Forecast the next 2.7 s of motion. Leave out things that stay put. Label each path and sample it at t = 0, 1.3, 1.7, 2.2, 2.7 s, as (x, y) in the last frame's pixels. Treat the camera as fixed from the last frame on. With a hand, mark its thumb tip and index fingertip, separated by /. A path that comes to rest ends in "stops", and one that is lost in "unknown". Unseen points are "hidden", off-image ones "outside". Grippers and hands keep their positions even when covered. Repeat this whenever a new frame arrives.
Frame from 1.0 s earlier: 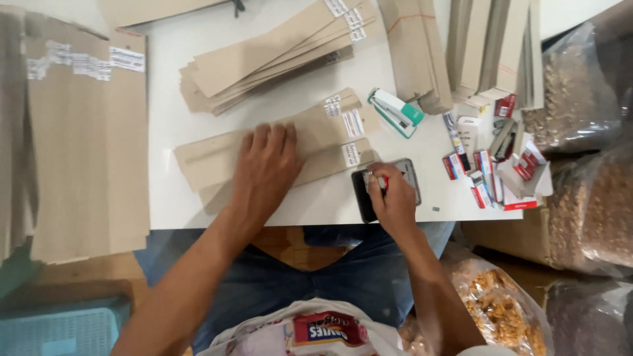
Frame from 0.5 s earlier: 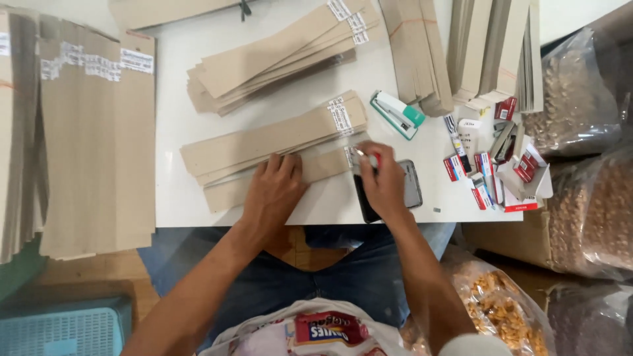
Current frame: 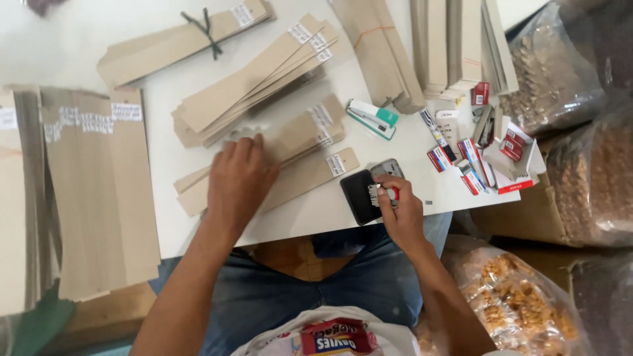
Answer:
small red-handled stamp: (383, 195) (426, 174) (431, 169) (495, 170) hidden
ink pad tin with hinged lid: (373, 191) (373, 191) (373, 191) (378, 202) (418, 172)
single labeled cardboard strip: (289, 184) (289, 184) (289, 184) (291, 202) (305, 217)
left hand: (277, 166)/(259, 139) (289, 179)/(276, 161) (340, 219)/(346, 207) (309, 205)/(306, 176) (312, 222)/(309, 192)
right hand: (380, 189)/(384, 187) (438, 164)/(440, 161) (451, 162)/(452, 159) (380, 196)/(394, 204) (383, 197)/(407, 178)

